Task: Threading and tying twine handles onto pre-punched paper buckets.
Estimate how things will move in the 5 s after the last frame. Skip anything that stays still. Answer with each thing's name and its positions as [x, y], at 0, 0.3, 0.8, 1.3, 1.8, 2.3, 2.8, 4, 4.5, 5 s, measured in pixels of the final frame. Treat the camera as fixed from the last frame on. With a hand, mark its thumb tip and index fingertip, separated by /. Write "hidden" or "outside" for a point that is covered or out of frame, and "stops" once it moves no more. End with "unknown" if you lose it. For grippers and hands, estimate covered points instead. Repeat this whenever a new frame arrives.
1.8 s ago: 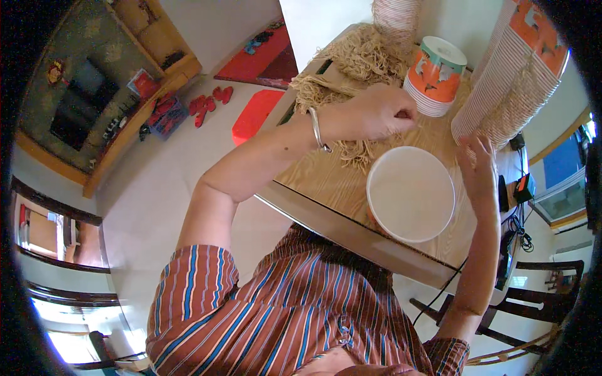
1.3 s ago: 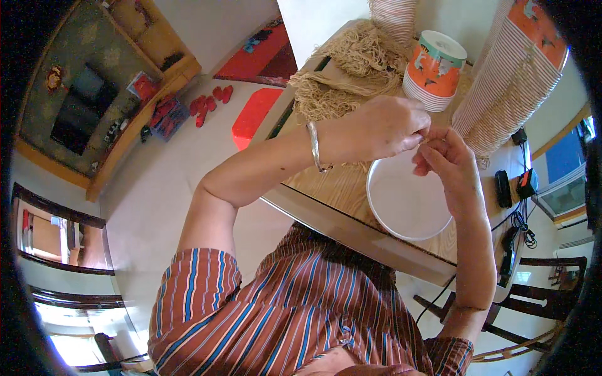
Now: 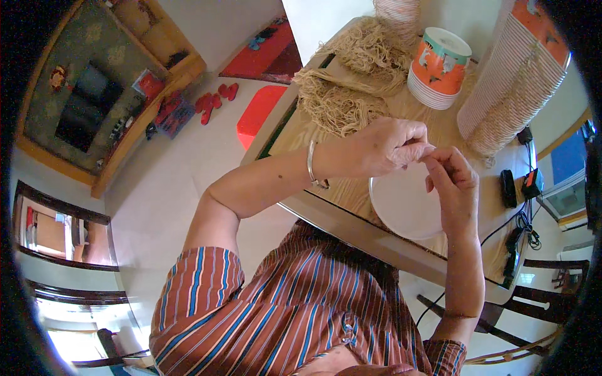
orange paper bucket with white inside: [410, 197] [410, 197] [410, 197] [410, 197] [410, 197] [410, 197] [410, 197] [410, 197] [410, 197] [421, 207]
strand of tan twine: [429, 154] [427, 156] [424, 163] [427, 180] [428, 183] [412, 195] [394, 199] [383, 195] [381, 192] [378, 174]
left hand: [427, 151]/[413, 156] [421, 151]/[410, 156] [421, 160]/[416, 161] [417, 180]/[415, 176] [415, 186]/[414, 178] [401, 183]/[404, 179] [370, 189]/[380, 180] [371, 198]/[376, 188] [371, 196]/[374, 187] [357, 155]/[359, 151]
right hand: [427, 160]/[427, 160] [430, 162]/[434, 162] [432, 168]/[434, 166] [431, 186]/[434, 185] [432, 194]/[432, 190] [416, 204]/[417, 210] [400, 204]/[401, 210] [390, 201]/[389, 206] [387, 198]/[387, 203] [396, 203]/[396, 202]

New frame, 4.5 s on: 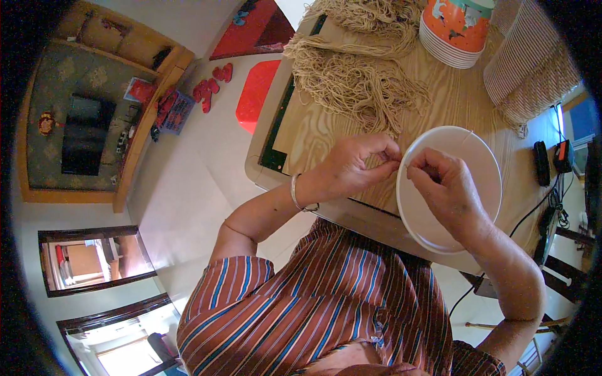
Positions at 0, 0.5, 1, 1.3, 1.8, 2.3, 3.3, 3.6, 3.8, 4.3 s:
orange paper bucket with white inside: [446, 190] [447, 191] [437, 186] [437, 176] [443, 179] [443, 186] [447, 184] [452, 181] stops
strand of tan twine: [404, 164] [397, 146] [418, 153] [427, 137] [431, 140] [440, 167] [424, 149] [428, 144] [432, 144] [435, 142]
left hand: [395, 169]/[397, 159] [371, 127]/[372, 123] [431, 135]/[430, 131] [439, 140]/[438, 133] [436, 129]/[437, 118] [419, 178]/[427, 171] [417, 155]/[414, 149] [422, 153]/[420, 146] [425, 154]/[423, 148] [429, 154]/[428, 148]
right hand: [412, 170]/[413, 176] [422, 175]/[422, 174] [425, 165]/[422, 146] [437, 166]/[426, 138] [427, 143]/[438, 153] [431, 143]/[428, 158] [430, 158]/[430, 158] [431, 155]/[435, 152] [436, 156]/[440, 151] [439, 152]/[439, 146]

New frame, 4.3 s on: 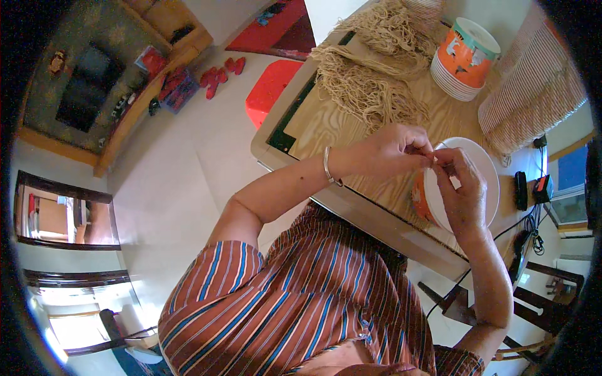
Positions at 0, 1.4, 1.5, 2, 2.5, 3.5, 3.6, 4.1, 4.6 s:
strand of tan twine: [435, 157] [440, 164] [439, 166] stops
left hand: [429, 167]/[428, 162] [430, 173]/[431, 164] [428, 173]/[430, 164] [427, 175]/[429, 171] [428, 175]/[433, 171] [430, 177]/[433, 173] [429, 176]/[434, 173] [431, 180]/[435, 174] [430, 175]/[433, 173]
right hand: [438, 166]/[440, 161] [440, 171]/[439, 173] [441, 170]/[437, 174] [443, 169]/[439, 172] [442, 179]/[442, 177] stops

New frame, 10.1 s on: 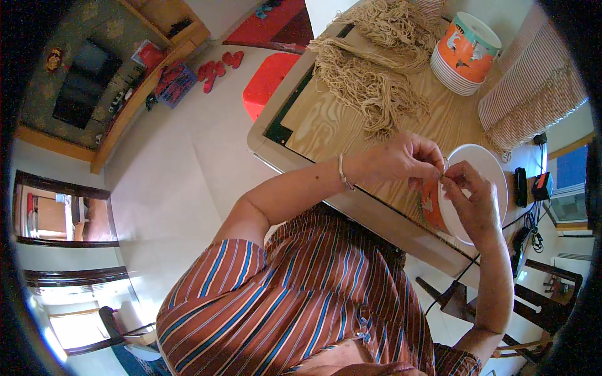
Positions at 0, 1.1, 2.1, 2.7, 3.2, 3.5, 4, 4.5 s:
strand of tan twine: [444, 174] [446, 183] [446, 178] [448, 181] [450, 185] [450, 180] [449, 176] [450, 182]
left hand: [439, 174]/[440, 174] [437, 188]/[440, 174] [441, 175]/[443, 177] [443, 183]/[444, 178] [444, 189]/[444, 185] [442, 182]/[444, 183] [444, 182]/[444, 181] [447, 186]/[444, 182]

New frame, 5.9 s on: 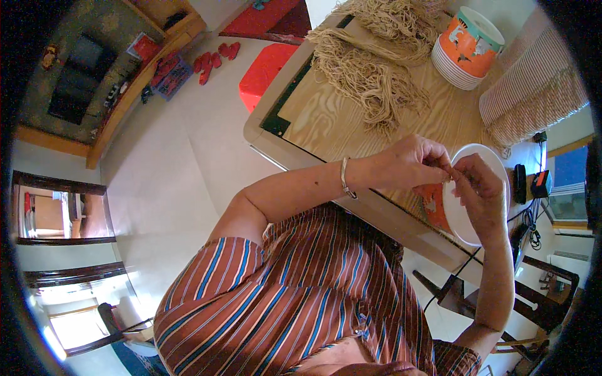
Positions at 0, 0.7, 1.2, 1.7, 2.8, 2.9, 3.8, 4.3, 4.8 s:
strand of tan twine: [451, 175] [452, 177] [449, 177] [446, 177] [451, 175] [452, 178] [451, 170] [473, 183] [450, 230]
left hand: [447, 182]/[448, 178] [444, 183]/[445, 180] [438, 185]/[438, 178] [433, 189]/[431, 183] [436, 187]/[438, 178] [432, 190]/[435, 181] [440, 191]/[442, 176] [441, 212]/[438, 202] [442, 164]/[444, 159]
right hand: [455, 174]/[455, 171] [458, 169]/[459, 178] [458, 174]/[460, 182] [458, 175]/[460, 179] [463, 164]/[465, 151] [464, 165]/[468, 151] [459, 161]/[462, 152] [500, 135]/[498, 129] [459, 171]/[464, 181]

